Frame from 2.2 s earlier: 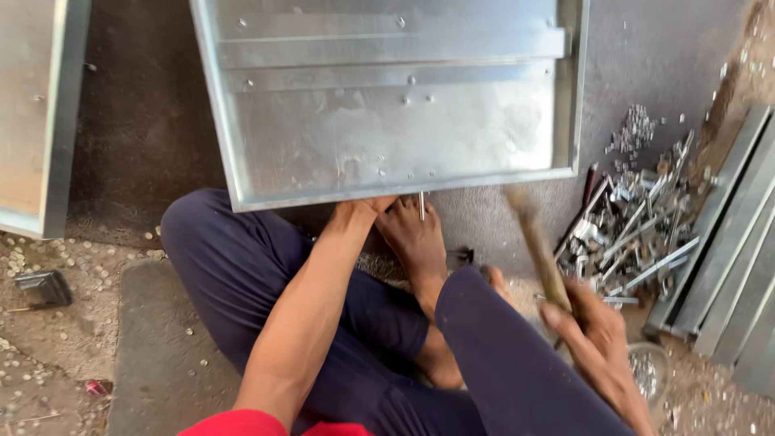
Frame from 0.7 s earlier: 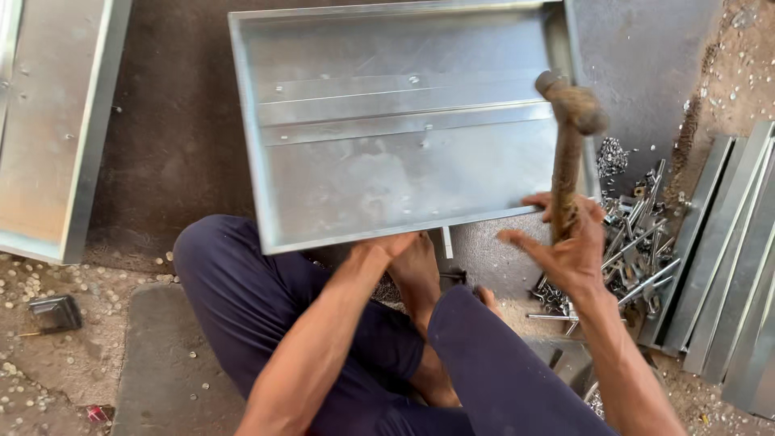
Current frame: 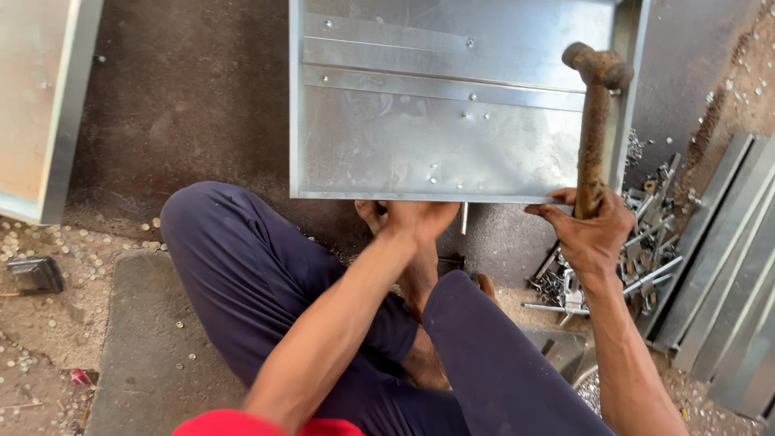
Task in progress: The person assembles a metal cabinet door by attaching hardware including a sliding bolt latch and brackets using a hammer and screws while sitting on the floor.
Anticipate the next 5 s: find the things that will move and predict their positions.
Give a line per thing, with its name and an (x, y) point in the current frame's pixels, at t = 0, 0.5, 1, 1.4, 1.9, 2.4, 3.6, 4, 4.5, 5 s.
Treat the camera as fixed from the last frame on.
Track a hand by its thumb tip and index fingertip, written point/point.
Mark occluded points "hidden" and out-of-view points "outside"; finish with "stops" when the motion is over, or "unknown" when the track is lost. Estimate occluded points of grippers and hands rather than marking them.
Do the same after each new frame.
sheet-metal door panel: (460, 85) (466, 70) (469, 85) (474, 76) (462, 89) outside outside stops
sheet-metal door panel: hidden hidden hidden hidden hidden hidden outside outside outside (558, 103)
wooden-handled ball-peen hammer: (593, 127) (521, 137) (556, 196) (716, 305) (514, 239) (469, 175) (484, 266) stops
rectangular iron block: hidden hidden hidden hidden hidden (431, 92) (431, 92) (424, 70) (459, 190) (454, 248)
left hand: (403, 176)/(432, 173) (423, 173)/(469, 139) (418, 180)/(468, 147) (420, 184)/(475, 150) (424, 166)/(455, 139) outside (149, 81)/(78, 55) (441, 113)/(406, 30) (420, 207)/(468, 158) (397, 149)/(412, 123)
right hand: (543, 201)/(562, 195) (516, 220)/(511, 227) (549, 231)/(561, 245) (622, 297)/(603, 275) (533, 302)/(532, 303) (450, 175)/(452, 165) (519, 183)/(523, 171) (403, 224)/(404, 208) (410, 204)/(412, 197) (611, 115)/(617, 126)

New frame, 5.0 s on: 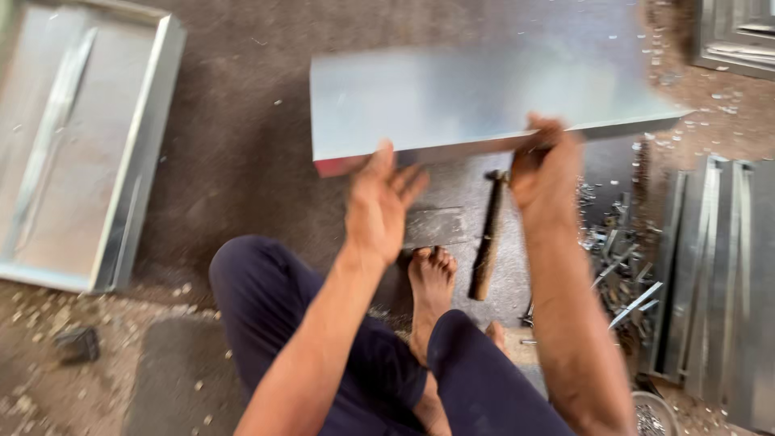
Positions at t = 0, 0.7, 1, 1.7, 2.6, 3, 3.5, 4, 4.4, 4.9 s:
sheet-metal door panel: (478, 107) (429, 179) (427, 169) (476, 170) stops
wooden-handled ball-peen hammer: (487, 236) (487, 236) (487, 236) (487, 236) (487, 236) (487, 236) (559, 276) (565, 288) (576, 298) (566, 331)
left hand: (375, 154)/(387, 142) (343, 213)/(338, 203) (340, 224)/(337, 216) (482, 275)/(477, 271) (518, 303)/(519, 285) (483, 297)/(500, 277) (500, 300)/(517, 270) (507, 279)/(514, 271) (491, 278)/(501, 274) (497, 283)/(494, 274)
right hand: (542, 121)/(547, 126) (518, 249)/(511, 249) (507, 238)/(511, 247) (485, 338)/(482, 328) (554, 269)/(558, 256) (581, 238)/(588, 230) (593, 217)/(590, 210) (523, 278)/(529, 268) (538, 334)/(538, 344) (524, 365)/(524, 361)

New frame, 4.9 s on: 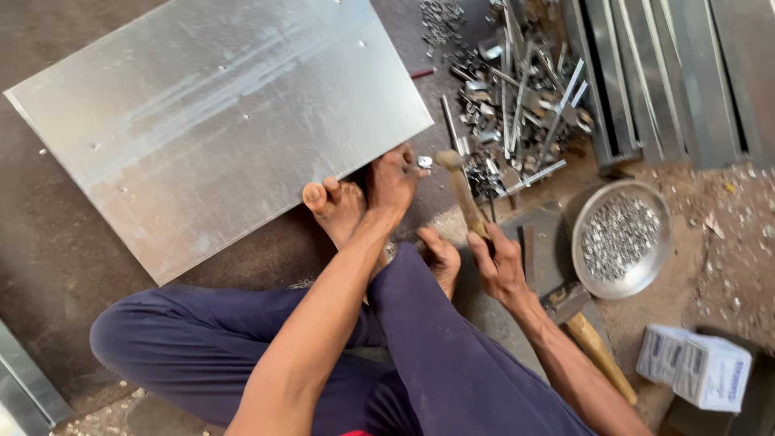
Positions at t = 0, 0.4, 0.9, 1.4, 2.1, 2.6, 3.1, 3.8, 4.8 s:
wooden-handled ball-peen hammer: (466, 200) (462, 217) (478, 225) stops
sliding bolt rod with hasp: hidden hidden hidden hidden hidden (526, 12) (434, 55) (383, 75) (349, 206)
small steel guide bracket: hidden hidden hidden hidden (282, 128) (249, 159) (249, 159) (257, 158) (347, 228)
small steel guide bracket: hidden hidden hidden hidden hidden (233, 119) (233, 119) (233, 119) (299, 132)
left hand: (419, 167)/(410, 162) (426, 178)/(427, 167) (469, 180)/(470, 184) (494, 184)/(495, 180) (304, 127)/(299, 109) (241, 118)/(232, 99) (434, 102)/(428, 74) (279, 152)/(264, 128) (297, 137)/(320, 128)
right hand: (474, 237)/(475, 231) (487, 236)/(492, 226) (522, 198)/(520, 191) (557, 163)/(559, 161) (468, 66)/(473, 56) (530, 23)/(539, 36) (435, 56)/(442, 36) (394, 106)/(387, 119) (377, 193)/(381, 207)

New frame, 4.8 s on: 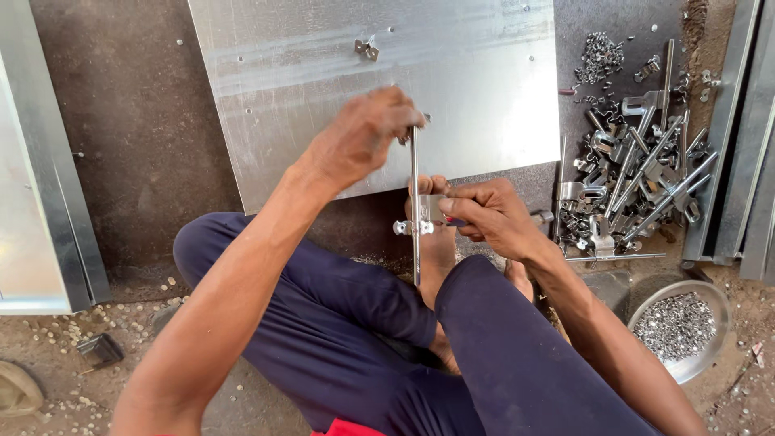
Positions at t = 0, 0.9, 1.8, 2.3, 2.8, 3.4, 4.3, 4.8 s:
sliding bolt rod with hasp: (417, 206) (465, 114) (393, 151) (397, 146) (401, 147) (403, 148) (395, 146) (397, 145)
small steel guide bracket: (413, 228) (434, 134) (403, 169) stops
small steel guide bracket: (414, 121) (469, 93) (385, 126) (385, 126) (401, 123) (397, 98) (386, 96) (388, 95)
red marking pen: (566, 92) (566, 92) hidden hidden hidden hidden (441, 166) (426, 170)
left hand: (395, 121)/(421, 121) (362, 26)/(354, 31) (387, 176)/(384, 158) (387, 174)/(385, 164) (401, 122)/(383, 108) (401, 148)/(382, 68) (394, 158)/(382, 74) (397, 154)/(385, 74)
right hand: (448, 203)/(444, 218) (495, 142)/(466, 153) (426, 149)/(418, 134) (431, 170)/(421, 138) (445, 165)/(421, 137) (594, 76)/(589, 60) (426, 169)/(422, 156) (414, 172)/(408, 161)

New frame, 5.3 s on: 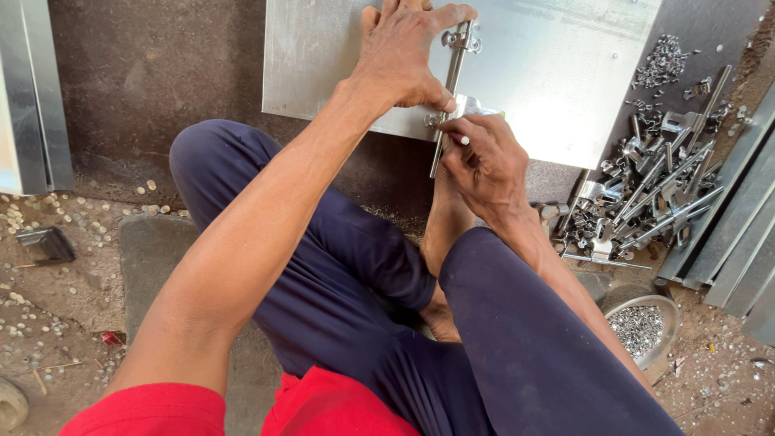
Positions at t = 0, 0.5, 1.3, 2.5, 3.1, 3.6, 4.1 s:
red marking pen: (458, 137) (470, 126) (493, 44) (518, 118) (508, 147) (502, 140) (499, 117)
left hand: (444, 112)/(469, 15) (446, 114)/(469, 13) (446, 114)/(469, 18) (447, 108)/(444, 22) (472, 127)/(482, 105) (473, 130)/(477, 107) (468, 127)/(474, 108)
right hand: (449, 139)/(449, 123) (466, 120)/(466, 107) (490, 47)/(486, 39) (525, 118)/(509, 127) (501, 136)/(503, 126) (494, 135)/(497, 123) (498, 115)/(500, 106)

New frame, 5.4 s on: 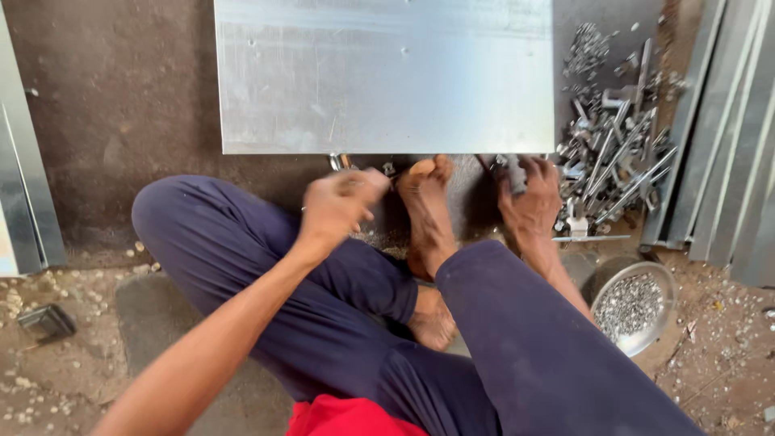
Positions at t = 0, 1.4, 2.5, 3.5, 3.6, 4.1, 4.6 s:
wooden-handled ball-peen hammer: (509, 224) (509, 224) (509, 224) (513, 188) (529, 183) (500, 181) (528, 183)
round steel punch: hidden hidden (504, 208) (414, 116) (412, 123) (412, 124) (408, 118)
left hand: (379, 181)/(372, 178) (345, 155)/(351, 159) (521, 223)/(514, 222) (408, 129)/(416, 112) (408, 134)/(415, 118) (402, 132)/(415, 113) (410, 133)/(418, 119)
right hand: (511, 172)/(524, 161) (556, 189)/(557, 182) (521, 219)/(520, 207) (527, 250)/(525, 214) (534, 244)/(534, 212) (517, 231)/(512, 200) (529, 231)/(519, 221)

